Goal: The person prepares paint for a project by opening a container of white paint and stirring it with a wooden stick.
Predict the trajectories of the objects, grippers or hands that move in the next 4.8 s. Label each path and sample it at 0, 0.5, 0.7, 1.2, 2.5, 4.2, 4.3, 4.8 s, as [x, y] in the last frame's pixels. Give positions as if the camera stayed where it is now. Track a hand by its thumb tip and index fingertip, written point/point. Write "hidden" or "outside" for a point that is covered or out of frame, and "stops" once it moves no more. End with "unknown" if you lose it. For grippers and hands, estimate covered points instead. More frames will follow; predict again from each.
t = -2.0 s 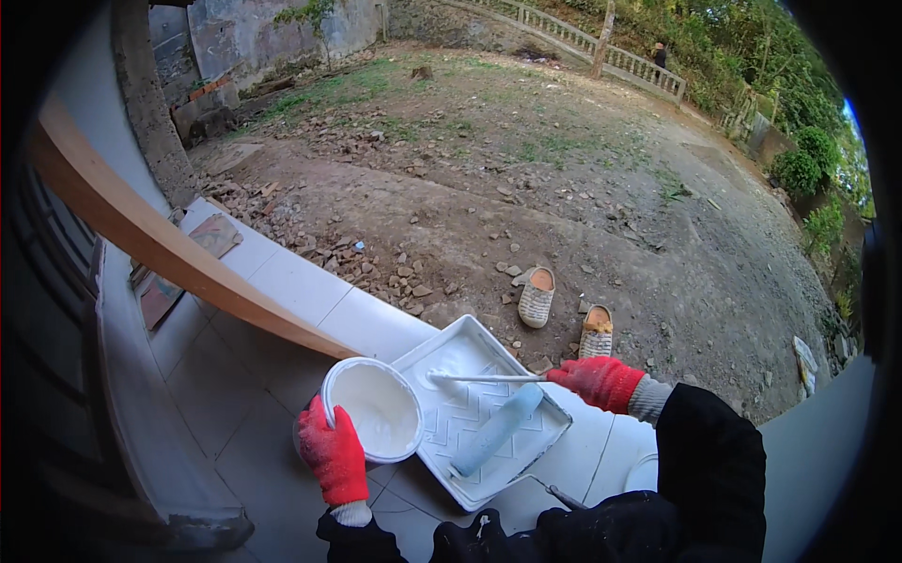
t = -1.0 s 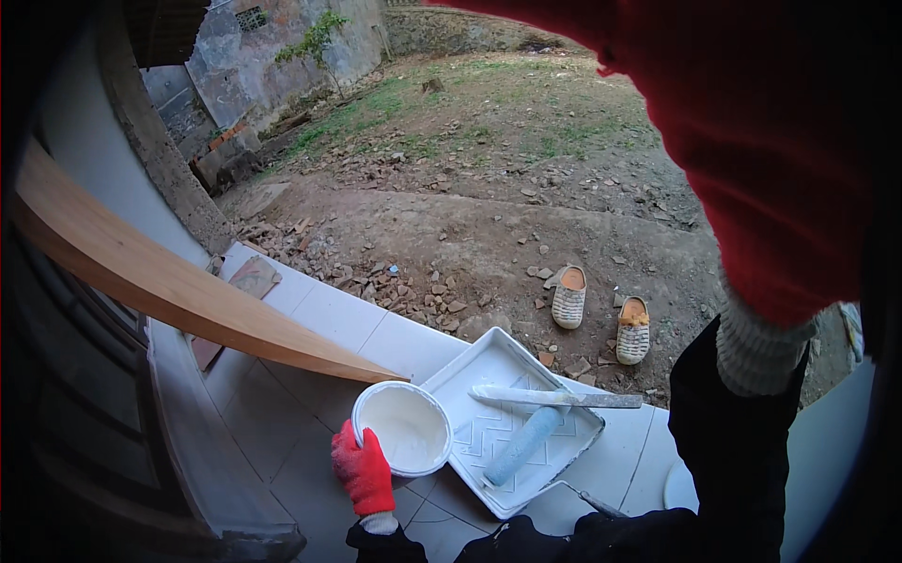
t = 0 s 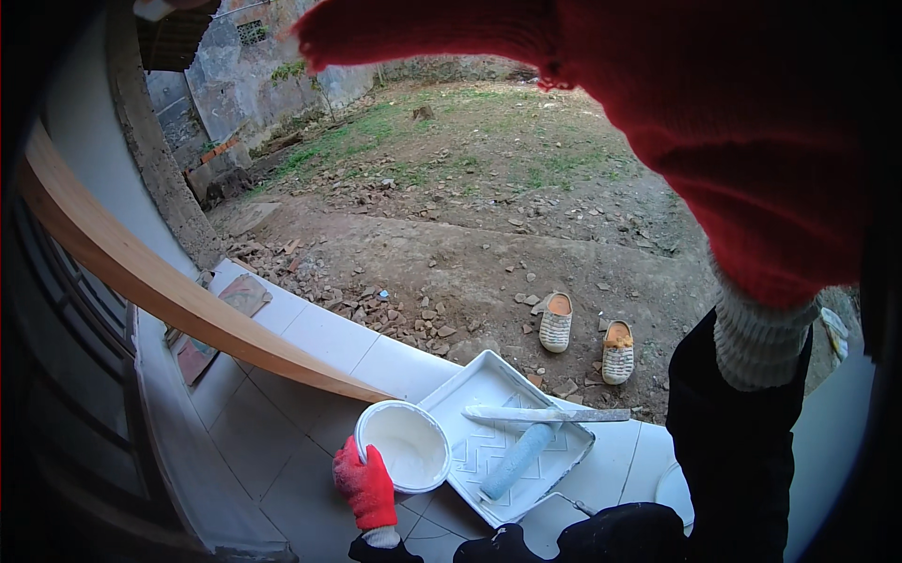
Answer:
white paint tub: [402, 446] [372, 446] [382, 438] [409, 416] [414, 414] [407, 415] [408, 406] [416, 429]
wooden stirring stick: [547, 414] [547, 414] [547, 414] [530, 412] [534, 414] [429, 433] [444, 436] [480, 465]
left hand: [370, 450]/[359, 439] [344, 448]/[334, 435] [355, 441]/[343, 428] [381, 419]/[370, 412] [389, 420]/[379, 412] [386, 423]/[372, 413] [390, 418]/[373, 408] [394, 435]/[374, 426]
right hand: [801, 89]/[653, 17] [553, 33]/[455, 36] [468, 206]/[422, 144] [518, 386]/[509, 357] [555, 387]/[542, 379] [456, 395]/[444, 390] [465, 393]/[458, 390] [502, 407]/[489, 416]

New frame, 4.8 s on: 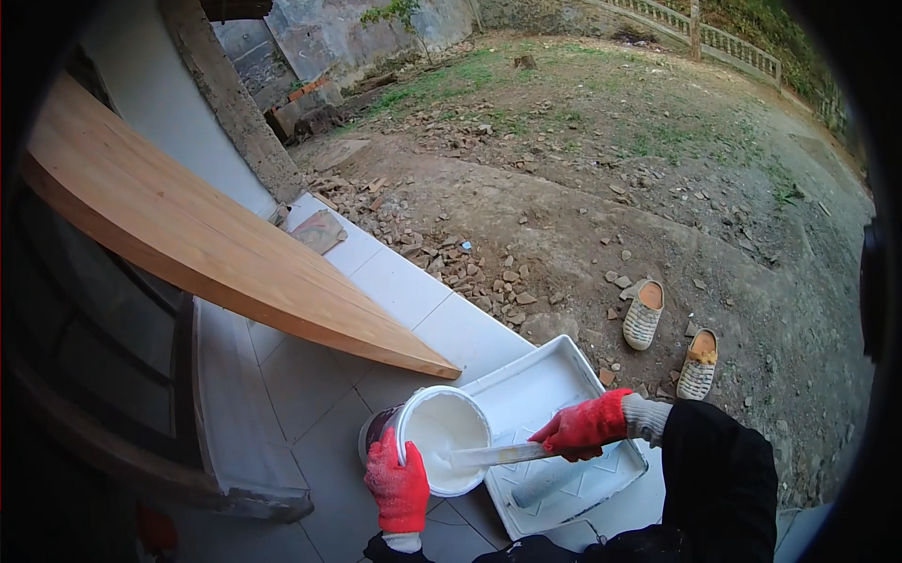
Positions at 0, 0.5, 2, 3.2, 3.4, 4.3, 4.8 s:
white paint tub: [440, 441] [453, 414] [465, 404] [462, 409] [462, 409] [457, 412] [446, 419]
wooden stirring stick: [519, 452] [544, 415] [578, 376] [578, 382] [576, 381] [493, 393] [485, 422]
left hand: [411, 443]/[391, 426] [425, 419]/[411, 404] [437, 410]/[426, 397] [433, 416]/[423, 401] [433, 416]/[422, 401] [431, 416]/[423, 403] [423, 423]/[414, 409]
right hand: [549, 444]/[532, 443] [604, 421]/[583, 414] [636, 400]/[611, 387] [635, 409]/[618, 392] [635, 406]/[618, 389] [540, 405]/[515, 392] [501, 412]/[510, 420]

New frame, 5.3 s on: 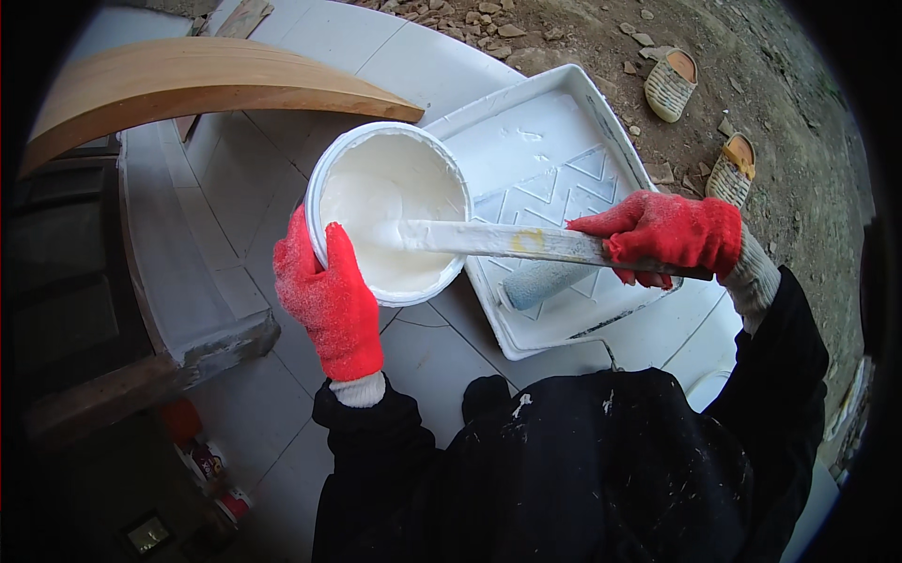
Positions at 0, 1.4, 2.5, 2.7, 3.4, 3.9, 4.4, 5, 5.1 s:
white paint tub: [389, 214] [423, 196] [424, 195] [425, 195] [419, 206] [431, 222] [418, 195] [397, 191] [391, 191]
wooden stirring stick: [536, 243] [651, 158] [668, 168] [668, 173] [810, 202] hidden [816, 193] [721, 192] [671, 185]
left hand: [334, 231]/[311, 205] [357, 217]/[331, 186] [354, 217]/[329, 186] [356, 217]/[331, 185] [291, 259]/[246, 203] [275, 305]/[215, 226] [309, 249]/[269, 199] [312, 221]/[281, 189] [310, 223]/[280, 191]
right hand: [618, 255]/[574, 232] [750, 233]/[719, 194] [769, 253]/[744, 211] [769, 253]/[742, 214] [853, 296]/[843, 264] unknown

